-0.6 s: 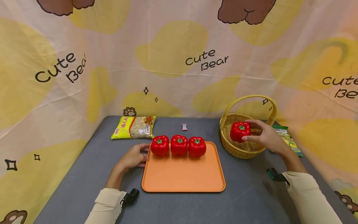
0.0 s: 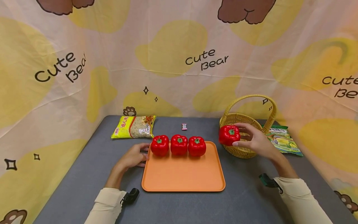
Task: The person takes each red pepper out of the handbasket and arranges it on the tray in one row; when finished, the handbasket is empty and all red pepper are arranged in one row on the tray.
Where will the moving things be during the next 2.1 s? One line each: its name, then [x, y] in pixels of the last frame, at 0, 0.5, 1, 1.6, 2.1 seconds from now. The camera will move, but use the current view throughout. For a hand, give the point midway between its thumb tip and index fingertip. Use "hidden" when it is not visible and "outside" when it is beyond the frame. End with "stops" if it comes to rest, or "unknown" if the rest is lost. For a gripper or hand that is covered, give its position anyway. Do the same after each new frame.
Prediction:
red bell pepper: [229, 135] [221, 141] [217, 145] [215, 147] [215, 146]
right hand: [232, 134] [223, 140] [219, 143] [216, 145] [216, 144]

